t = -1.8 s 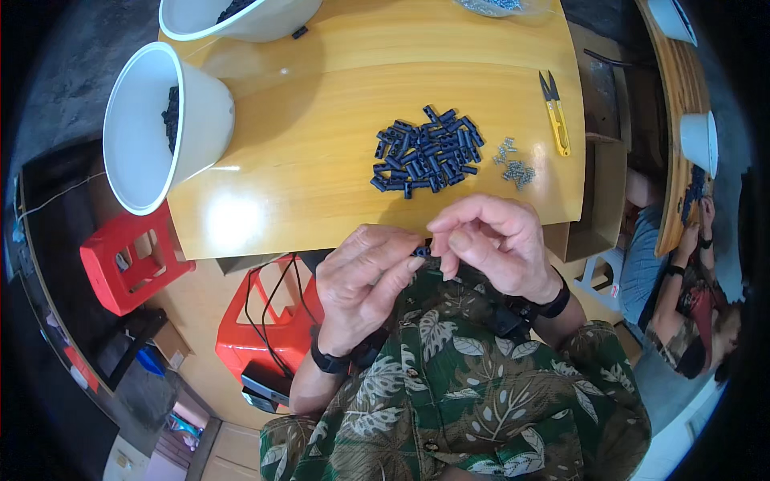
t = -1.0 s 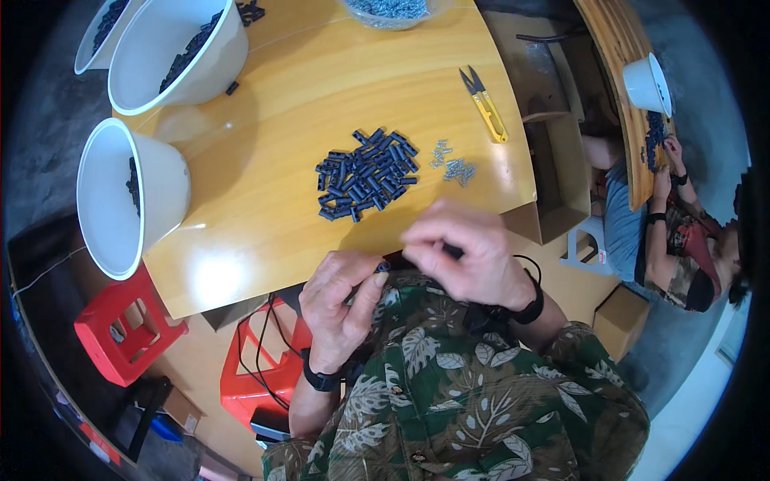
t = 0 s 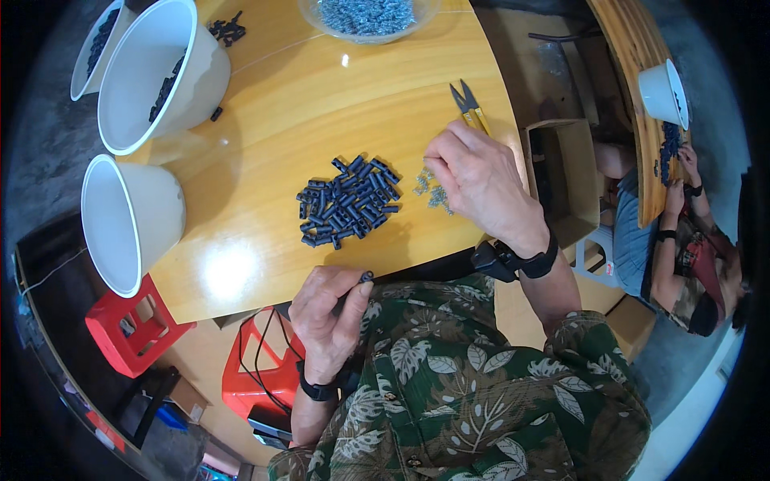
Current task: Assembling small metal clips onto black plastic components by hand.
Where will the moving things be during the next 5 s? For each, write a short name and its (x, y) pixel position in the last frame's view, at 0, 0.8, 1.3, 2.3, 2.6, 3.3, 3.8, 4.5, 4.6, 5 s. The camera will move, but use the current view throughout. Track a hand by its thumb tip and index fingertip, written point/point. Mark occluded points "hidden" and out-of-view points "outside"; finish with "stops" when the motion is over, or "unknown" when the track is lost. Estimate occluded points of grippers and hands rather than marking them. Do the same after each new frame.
black plastic tube housing: (366, 277) (370, 301) (371, 306) (374, 299) (376, 310) (348, 289) (325, 269) stops
small metal spring: hidden (416, 272) (382, 300) (376, 301) (378, 311) hidden hidden hidden hidden hidden
left hand: (364, 282)/(360, 275) (373, 309)/(361, 296) (375, 312)/(361, 301) (371, 307)/(361, 297) (374, 313)/(365, 305) (347, 295)/(339, 290) (326, 275)/(317, 272) (332, 273)/(321, 271) stops
right hand: (437, 160)/(439, 155) (420, 269)/(413, 259) (388, 304)/(387, 293) (392, 301)/(387, 298) (388, 315)/(385, 304) (357, 293)/(366, 288) (344, 204)/(340, 198) (352, 190)/(346, 184) stops

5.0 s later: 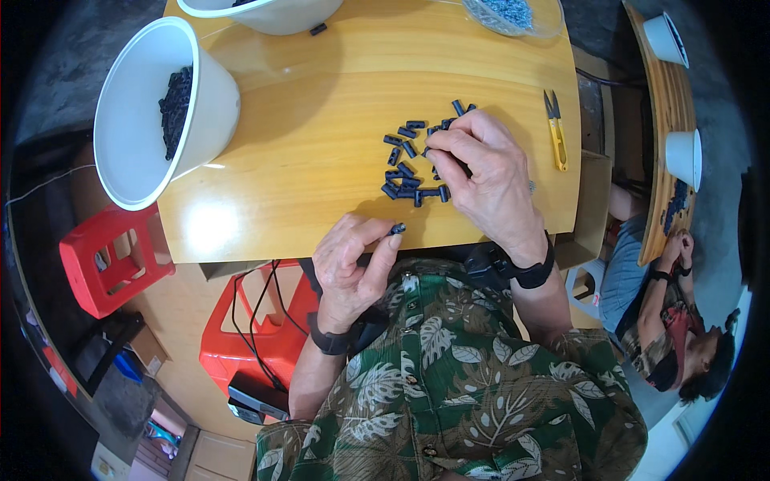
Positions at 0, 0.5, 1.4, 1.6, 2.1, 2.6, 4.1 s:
black plastic tube housing: (397, 228) (396, 230) (396, 228) (395, 228) (394, 226) (412, 253) (436, 267)
black plastic plunger insert: hidden hidden hidden hidden (437, 137) (458, 231) (455, 264)
left hand: (396, 235)/(388, 229) (394, 236)/(387, 229) (394, 235)/(386, 227) (393, 235)/(386, 228) (392, 235)/(384, 227) (412, 261)/(403, 251) (432, 272)/(429, 263)
right hand: (439, 155)/(438, 143) (472, 144)/(469, 134) (455, 132)/(451, 121) (450, 135)/(445, 122) (449, 143)/(449, 134) (471, 230)/(457, 223) (471, 255)/(467, 256)

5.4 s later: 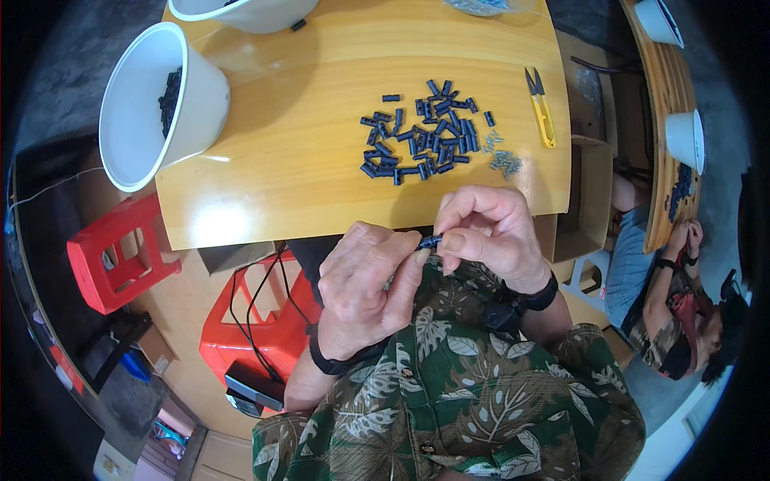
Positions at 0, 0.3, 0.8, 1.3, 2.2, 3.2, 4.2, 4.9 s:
black plastic tube housing: (426, 242) (428, 244) (426, 246) (427, 242) (421, 259) (279, 246) hidden hidden
left hand: (417, 250)/(415, 239) (419, 255)/(418, 244) (420, 256)/(416, 248) (421, 254)/(420, 238) (409, 270)/(418, 247) (275, 258)/(271, 247) (363, 197)/(370, 172) (366, 192)/(369, 178)
right hand: (445, 238)/(442, 234) (446, 247)/(443, 236) (443, 246)/(441, 239) (440, 242)/(436, 235) (417, 279)/(399, 259) (438, 193)/(442, 190) (434, 189)/(440, 189) (432, 188)/(438, 189)

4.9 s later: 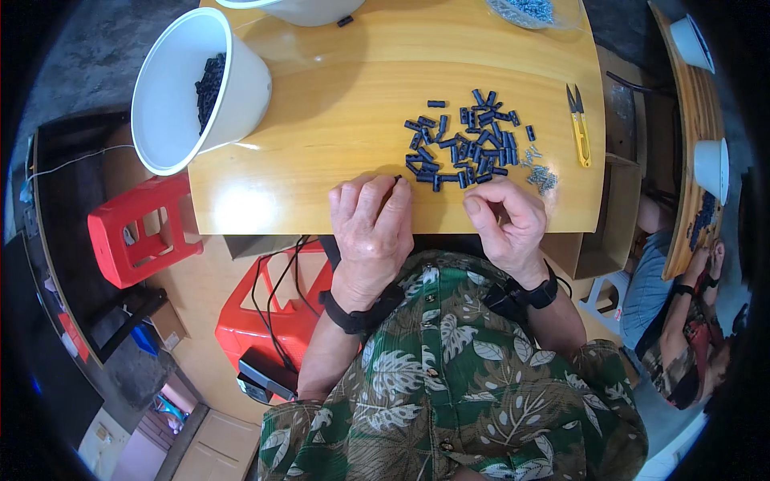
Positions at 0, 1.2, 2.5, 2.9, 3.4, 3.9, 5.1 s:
black plastic tube housing: (397, 179) (440, 239) (441, 226) (447, 222) (433, 218) (436, 219) (447, 243)
left hand: (401, 197)/(406, 183) (430, 248)/(427, 232) (430, 239)/(437, 222) (436, 231)/(440, 217) (424, 225)/(426, 215) (427, 227)/(427, 215) (433, 253)/(436, 240)
right hand: (467, 200)/(473, 200) (448, 245)/(449, 226) (449, 231)/(448, 232) (459, 225)/(458, 224) (547, 162)/(549, 161) (546, 161)/(550, 161) (470, 241)/(470, 228)

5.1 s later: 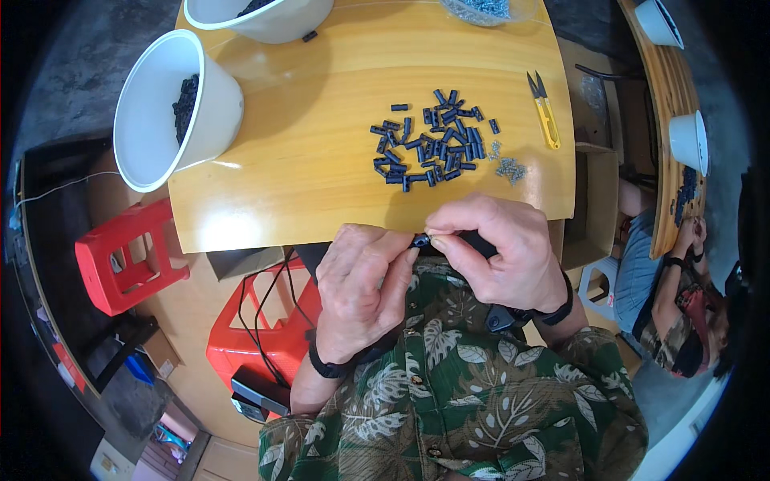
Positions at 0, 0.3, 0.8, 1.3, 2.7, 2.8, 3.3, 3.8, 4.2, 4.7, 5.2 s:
small metal spring: (428, 237) (426, 247) (426, 256) hidden hidden hidden hidden hidden hidden hidden hidden
black plastic plunger insert: hidden hidden hidden hidden (444, 217) (444, 228) (445, 237) (444, 239) stops
right hand: (442, 236)/(438, 221) (440, 246)/(435, 218) (433, 248)/(427, 222) (414, 238)/(416, 232) (456, 216)/(450, 206) (458, 229)/(450, 219) (460, 227)/(451, 229) (458, 228)/(449, 230) (445, 230)/(441, 234) (449, 228)/(438, 234) (445, 235)/(443, 234)

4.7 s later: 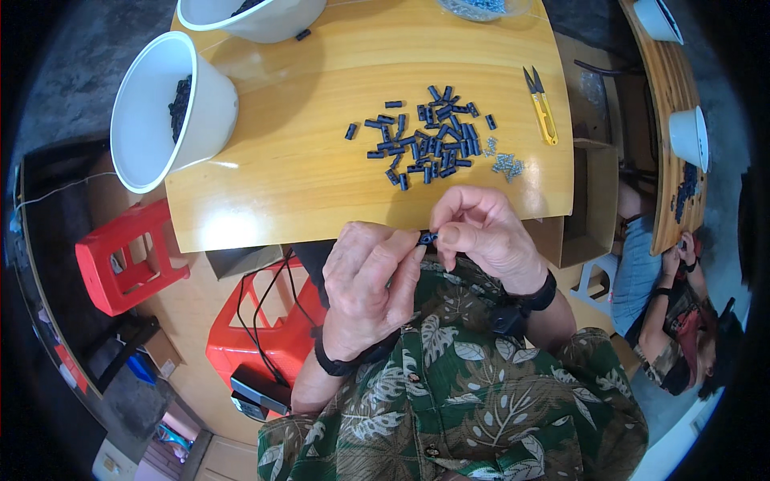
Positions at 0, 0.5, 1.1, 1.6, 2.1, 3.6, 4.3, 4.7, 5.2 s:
black plastic tube housing: hidden hidden hidden hidden hidden hidden (377, 163) (425, 233) (429, 227)
left hand: (414, 249)/(412, 236) (411, 246)/(416, 233) (403, 252)/(405, 233) (416, 280)/(420, 258) (408, 284)/(408, 257) (334, 181)/(331, 166) (375, 177)/(370, 163) (421, 243)/(422, 229) (429, 234)/(426, 209)
right hand: (443, 225)/(433, 230) (439, 231)/(437, 230) (418, 245)/(420, 231) (417, 293)/(391, 263) (406, 299)/(392, 273) (452, 176)/(454, 181) (443, 186)/(446, 189) (437, 235)/(440, 226) (446, 212)/(436, 228)

